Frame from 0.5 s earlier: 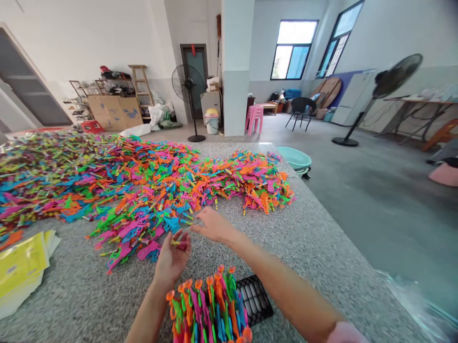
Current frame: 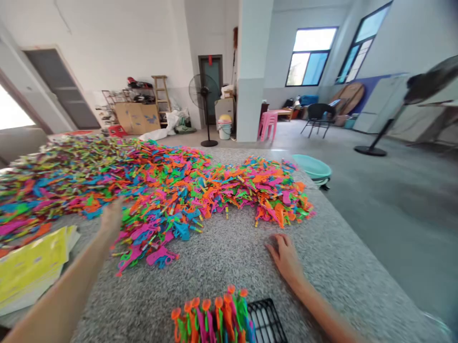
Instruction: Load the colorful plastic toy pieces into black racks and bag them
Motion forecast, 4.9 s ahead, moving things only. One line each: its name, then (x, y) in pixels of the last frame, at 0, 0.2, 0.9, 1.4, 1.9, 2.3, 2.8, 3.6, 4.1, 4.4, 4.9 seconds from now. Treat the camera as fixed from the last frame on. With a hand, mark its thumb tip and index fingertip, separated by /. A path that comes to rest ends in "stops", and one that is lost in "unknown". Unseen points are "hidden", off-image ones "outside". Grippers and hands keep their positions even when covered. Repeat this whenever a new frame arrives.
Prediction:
black plastic rack of toy guns: (228, 326) (228, 326) (228, 326) (228, 326) (228, 326) (224, 327) outside outside outside outside (221, 341)
pink and green toy gun pair: hidden hidden hidden hidden hidden (286, 298) (278, 286) (254, 332) (246, 311) (242, 308) hidden
pink and blue toy gun pair: hidden hidden hidden hidden hidden (310, 288) (310, 288) (310, 288) (310, 288) (310, 288) (315, 301)
right hand: (267, 240)/(268, 234) (264, 242)/(266, 236) (280, 233)/(275, 231) (227, 277)/(224, 244) (275, 278)/(262, 252) outside/(256, 337) (278, 271)/(271, 272) (238, 319)/(233, 314) (234, 305)/(231, 308) (240, 310)/(230, 296) (324, 311)/(305, 304)

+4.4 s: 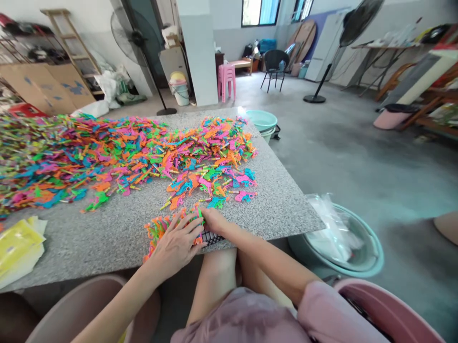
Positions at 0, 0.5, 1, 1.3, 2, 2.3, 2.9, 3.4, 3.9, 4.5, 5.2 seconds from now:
pink and blue toy gun pair: (245, 196) (247, 201) (250, 203) (248, 216) (210, 223) hidden hidden hidden hidden hidden hidden
green and blue toy gun pair: hidden hidden hidden hidden hidden hidden (240, 195) (252, 200) (230, 214) (200, 214) hidden
orange and green toy gun pair: hidden hidden hidden hidden hidden hidden hidden (229, 190) (229, 190) (229, 190) (244, 193)
left hand: (204, 240)/(206, 231) (204, 240)/(206, 230) (205, 241)/(207, 232) (206, 240)/(206, 230) (205, 238)/(206, 225) (207, 238)/(211, 222) (203, 238)/(207, 228) stops
right hand: (204, 222)/(197, 218) (254, 206)/(245, 207) (243, 213)/(247, 208) (238, 224)/(242, 226) (211, 239)/(210, 236) (210, 239)/(206, 235) (241, 204)/(235, 205) (246, 211)/(251, 211) (224, 221)/(222, 215) (199, 220)/(196, 219) (235, 204)/(240, 203)

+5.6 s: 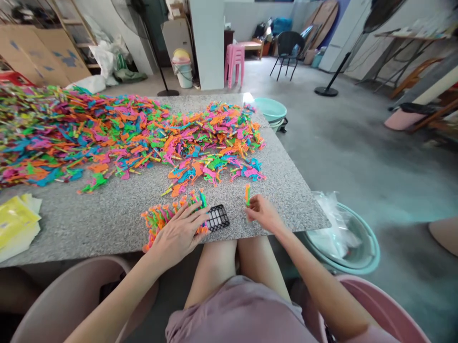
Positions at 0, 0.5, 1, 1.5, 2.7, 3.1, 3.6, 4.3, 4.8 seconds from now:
orange and green toy gun pair: (248, 196) (217, 216) (206, 224) hidden hidden hidden hidden hidden hidden
blue and pink toy gun pair: (252, 173) (252, 173) (252, 173) (252, 173) (251, 198) (211, 207) (211, 204) (207, 207) hidden
blue and pink toy gun pair: hidden hidden hidden hidden (243, 175) (243, 175) (243, 175) (243, 175) (236, 182)
right hand: (245, 212)/(246, 208) (215, 228)/(214, 222) (209, 231)/(207, 218) (231, 193)/(231, 184) (246, 208)/(246, 207) (210, 211)/(204, 206) (211, 205)/(205, 202) (214, 205)/(208, 194) (234, 195)/(232, 191)

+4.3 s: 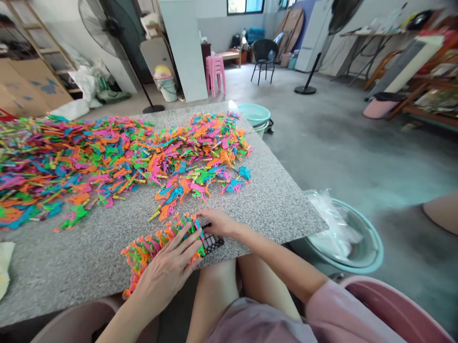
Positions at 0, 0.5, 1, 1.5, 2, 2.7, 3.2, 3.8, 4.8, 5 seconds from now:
blue and pink toy gun pair: (233, 185) (226, 194) (228, 207) (235, 218) (207, 236) hidden hidden hidden hidden hidden
pink and green toy gun pair: hidden (225, 180) (225, 180) (225, 180) (225, 180) (225, 178) (224, 186) (205, 219) (198, 225) (196, 223)
left hand: (196, 255)/(204, 242) (198, 256)/(204, 242) (199, 256)/(205, 240) (198, 254)/(205, 241) (195, 252)/(204, 232) (203, 249)/(204, 237) stops
right hand: (206, 222)/(199, 212) (226, 208)/(224, 204) (235, 219)/(237, 211) (229, 235)/(232, 235) (211, 245)/(207, 241) (229, 191)/(226, 191) (237, 198)/(232, 197) (200, 227)/(197, 222) (198, 229)/(197, 228) (201, 229)/(196, 228)

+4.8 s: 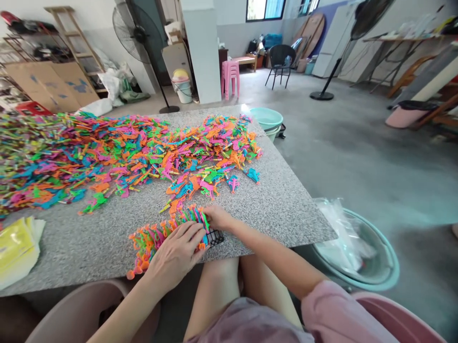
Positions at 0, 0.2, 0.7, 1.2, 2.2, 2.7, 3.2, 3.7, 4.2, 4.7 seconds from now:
pink and blue toy gun pair: (233, 182) (233, 182) (233, 182) (223, 193) (238, 207) (225, 224) (209, 235) hidden hidden hidden
green and pink toy gun pair: hidden hidden hidden hidden (213, 195) (213, 195) (213, 195) (214, 192) (233, 198) (206, 215)
right hand: (205, 225)/(203, 224) (207, 225)/(202, 224) (214, 210)/(210, 203) (225, 198)/(222, 200) (241, 211)/(240, 206) (219, 238)/(221, 235) (215, 243)/(210, 234) (223, 192)/(215, 190) (229, 214)/(234, 215) (208, 224)/(203, 220)

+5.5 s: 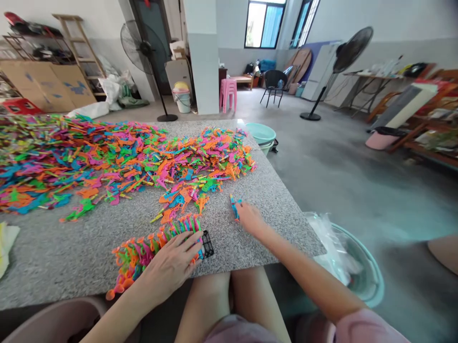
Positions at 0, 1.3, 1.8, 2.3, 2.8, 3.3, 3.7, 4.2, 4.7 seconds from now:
blue toy gun pair: (235, 208) (203, 250) hidden hidden hidden hidden hidden hidden hidden
orange, green and blue toy guns: hidden hidden (218, 206) (229, 206) stops
pink toy gun pair: hidden hidden (205, 202) (202, 202) (233, 227) (222, 220) (206, 231) (201, 233) hidden
right hand: (239, 212)/(236, 209) (213, 257)/(205, 251) (212, 221)/(210, 221) (206, 209)/(205, 211) (227, 229)/(226, 227) (218, 228)/(220, 230) (199, 235)/(197, 231) (198, 237)/(193, 234) unknown

